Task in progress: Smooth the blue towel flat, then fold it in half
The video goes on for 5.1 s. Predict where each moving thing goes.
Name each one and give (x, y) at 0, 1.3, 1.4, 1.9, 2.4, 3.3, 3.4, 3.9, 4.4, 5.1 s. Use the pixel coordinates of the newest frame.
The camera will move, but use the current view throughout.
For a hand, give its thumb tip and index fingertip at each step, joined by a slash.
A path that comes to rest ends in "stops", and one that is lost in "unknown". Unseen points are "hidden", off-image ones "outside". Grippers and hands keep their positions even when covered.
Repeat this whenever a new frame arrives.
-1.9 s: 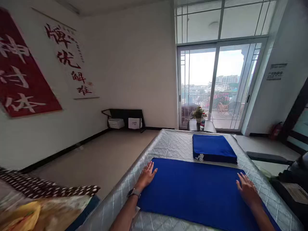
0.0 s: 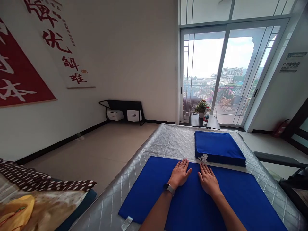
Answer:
left hand: (192, 170)/(190, 161) (171, 167)/(170, 159) (170, 167)/(169, 159) (163, 164)/(162, 157) (159, 163)/(157, 155) (160, 165)/(159, 158) (163, 171)/(163, 163) (197, 192)/(195, 178) stops
right hand: (199, 174)/(200, 165) (223, 177)/(223, 168) (225, 178)/(225, 169) (242, 184)/(239, 176) (247, 183)/(247, 175) (248, 184)/(249, 175) (243, 187)/(242, 177) (199, 190)/(201, 178) stops

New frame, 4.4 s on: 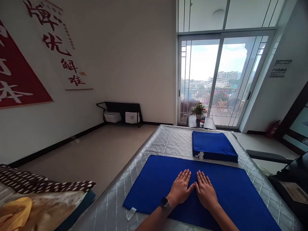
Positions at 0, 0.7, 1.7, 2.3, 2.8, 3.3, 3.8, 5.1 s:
left hand: (194, 185)/(192, 173) (194, 185)/(193, 173) (199, 185)/(197, 174) (178, 181)/(175, 171) (155, 177)/(154, 168) (151, 176)/(149, 167) (150, 175)/(149, 167) (197, 202)/(196, 186)
right hand: (195, 184)/(197, 173) (195, 184)/(196, 174) (196, 185)/(196, 174) (205, 186)/(207, 176) (237, 193)/(235, 183) (243, 195)/(241, 186) (249, 196)/(247, 187) (193, 199)/(195, 186)

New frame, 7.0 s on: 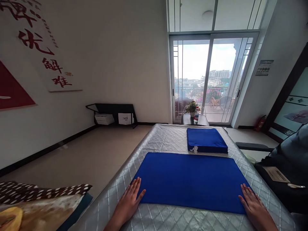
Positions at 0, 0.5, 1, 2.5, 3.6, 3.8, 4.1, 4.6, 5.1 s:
left hand: (143, 191)/(141, 179) (144, 191)/(142, 179) (145, 184)/(144, 175) (185, 174)/(181, 165) (148, 170)/(145, 163) (147, 170)/(145, 162) (147, 169)/(144, 161) (149, 166)/(147, 160) (191, 161)/(191, 156)
right hand: (244, 204)/(238, 191) (245, 203)/(240, 191) (235, 187)/(232, 177) (196, 175)/(199, 166) (234, 180)/(232, 171) (236, 180)/(233, 171) (235, 179)/(233, 170) (228, 175)/(226, 168) (190, 162)/(189, 156)

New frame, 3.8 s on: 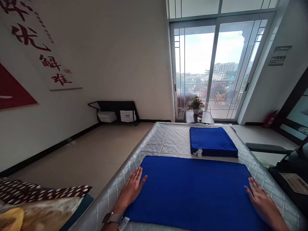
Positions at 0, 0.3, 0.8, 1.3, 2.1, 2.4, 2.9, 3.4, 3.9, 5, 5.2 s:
left hand: (145, 177)/(142, 167) (144, 176)/(142, 166) (145, 175)/(144, 167) (195, 169)/(195, 161) (188, 169)/(185, 160) (170, 165)/(168, 157) (158, 162)/(155, 155) (152, 162)/(149, 155) (153, 161)/(150, 155) (192, 170)/(193, 163) (192, 170)/(192, 162)
right hand: (250, 193)/(246, 180) (248, 192)/(246, 179) (241, 187)/(238, 177) (194, 170)/(193, 161) (198, 169)/(201, 160) (212, 170)/(214, 161) (229, 171)/(233, 163) (236, 169)/(241, 163) (236, 168)/(241, 163) (194, 172)/(192, 163) (193, 171)/(193, 162)

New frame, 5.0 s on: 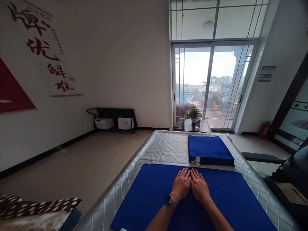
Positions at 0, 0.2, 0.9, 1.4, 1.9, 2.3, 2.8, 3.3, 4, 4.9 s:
left hand: (190, 179)/(191, 171) (190, 178)/(191, 170) (176, 174)/(176, 166) (150, 171)/(149, 164) (151, 171)/(149, 164) (151, 171)/(149, 164) (182, 181)/(179, 172) (191, 179)/(189, 170) (190, 175)/(188, 167) (193, 177)/(191, 169)
right hand: (192, 181)/(190, 172) (192, 179)/(191, 171) (216, 179)/(218, 170) (236, 181)/(239, 174) (236, 181)/(240, 174) (236, 180)/(238, 173) (203, 184)/(203, 174) (191, 180)/(190, 170) (192, 177)/(192, 168) (190, 179)/(190, 169)

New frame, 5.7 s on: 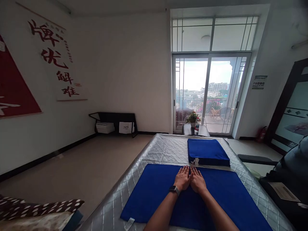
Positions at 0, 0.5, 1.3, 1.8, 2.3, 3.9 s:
left hand: (192, 175)/(190, 168) (179, 172)/(176, 165) (157, 167)/(154, 162) (158, 167)/(154, 162) (186, 178)/(183, 170) (147, 186)/(145, 177)
right hand: (190, 178)/(190, 168) (204, 177)/(205, 170) (228, 178)/(231, 171) (228, 177)/(231, 171) (204, 180)/(204, 172) (237, 196)/(238, 188)

